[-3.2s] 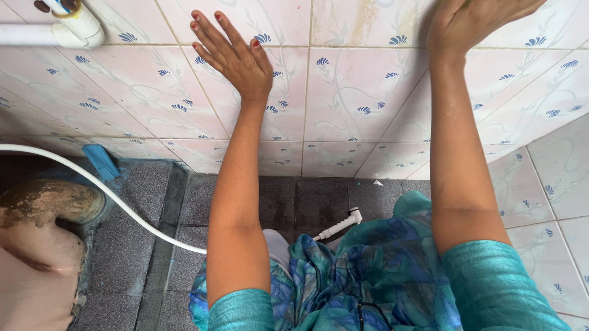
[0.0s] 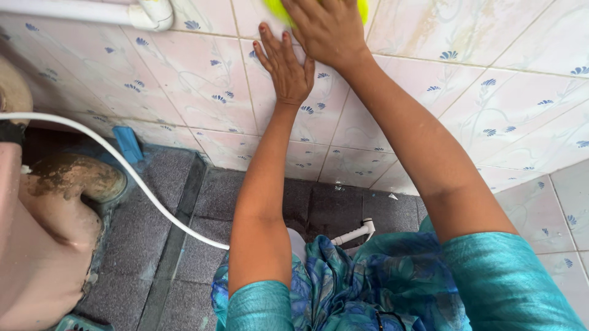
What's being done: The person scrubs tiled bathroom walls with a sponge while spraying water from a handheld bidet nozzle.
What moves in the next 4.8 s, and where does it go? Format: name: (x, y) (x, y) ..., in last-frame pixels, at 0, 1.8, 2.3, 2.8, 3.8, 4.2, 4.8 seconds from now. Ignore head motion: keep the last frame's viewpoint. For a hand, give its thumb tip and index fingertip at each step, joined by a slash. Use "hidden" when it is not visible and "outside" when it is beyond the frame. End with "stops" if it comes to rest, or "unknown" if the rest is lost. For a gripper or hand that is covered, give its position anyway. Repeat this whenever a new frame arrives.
bright yellow scrub sponge: (315, 7) hidden (338, 54) (181, 56) (181, 65) (272, 100) (185, 84)
left hand: (310, 54)/(286, 33) outside/(206, 3) (330, 59)/(358, 51) (199, 64)/(173, 50) (198, 78)/(174, 64) (271, 113)/(287, 100) (203, 91)/(179, 90)
right hand: (302, 29)/(291, 4) (452, 29)/outside (460, 28)/outside (452, 35)/outside (453, 36)/(452, 1) (454, 35)/outside (462, 33)/outside

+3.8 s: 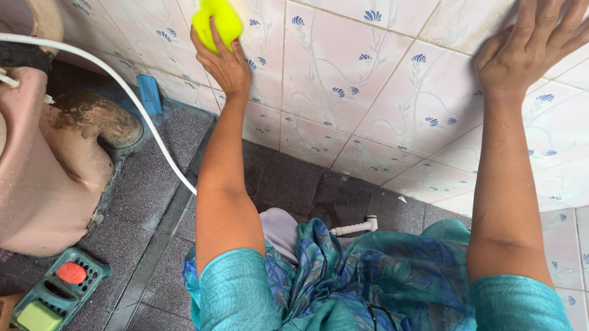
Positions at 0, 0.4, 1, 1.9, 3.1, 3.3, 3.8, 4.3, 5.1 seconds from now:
bright yellow scrub sponge: (217, 22) (303, 76) (218, 45) (329, 23) outside (481, 42) (443, 110) outside hidden
left hand: (232, 40)/(210, 20) (299, 90)/(319, 79) (234, 55)/(211, 49) (337, 50)/(330, 21) outside (454, 56)/(508, 48) (433, 109)/(467, 117) (410, 4)/outside unknown
right hand: (517, 36)/outside (519, 35)/outside (529, 34)/outside (533, 29)/outside outside outside outside outside outside

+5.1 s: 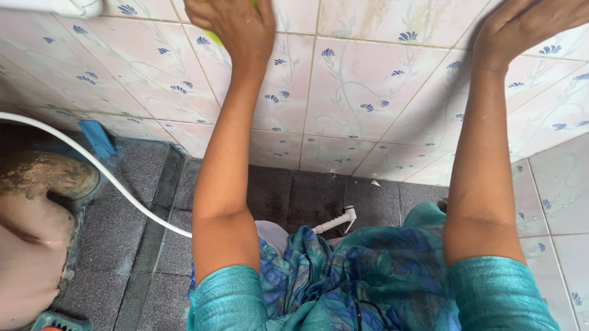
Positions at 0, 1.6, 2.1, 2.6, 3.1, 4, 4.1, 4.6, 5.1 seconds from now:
bright yellow scrub sponge: hidden (524, 28) outside (439, 28) outside (532, 140) (554, 114) (359, 129) (503, 133)
right hand: outside (523, 34)/(572, 15) outside (431, 51)/(428, 34) outside (531, 130)/(528, 145) (532, 105)/(545, 124) (364, 140)/(349, 130) (481, 129)/(520, 140)

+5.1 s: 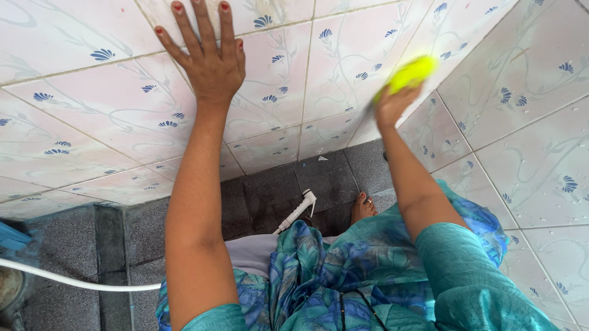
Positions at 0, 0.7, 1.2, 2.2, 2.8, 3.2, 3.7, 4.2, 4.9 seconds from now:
bright yellow scrub sponge: (409, 76) (307, 101) (328, 81) (377, 35) (500, 23) outside (359, 22) (494, 29) (329, 83)
left hand: (231, 41)/(222, 10) (234, 39)/(223, 11) (227, 50)/(222, 20) (204, 52)/(210, 22) (208, 53)/(215, 23) stops
right hand: (389, 79)/(424, 77) (295, 111)/(321, 99) unknown

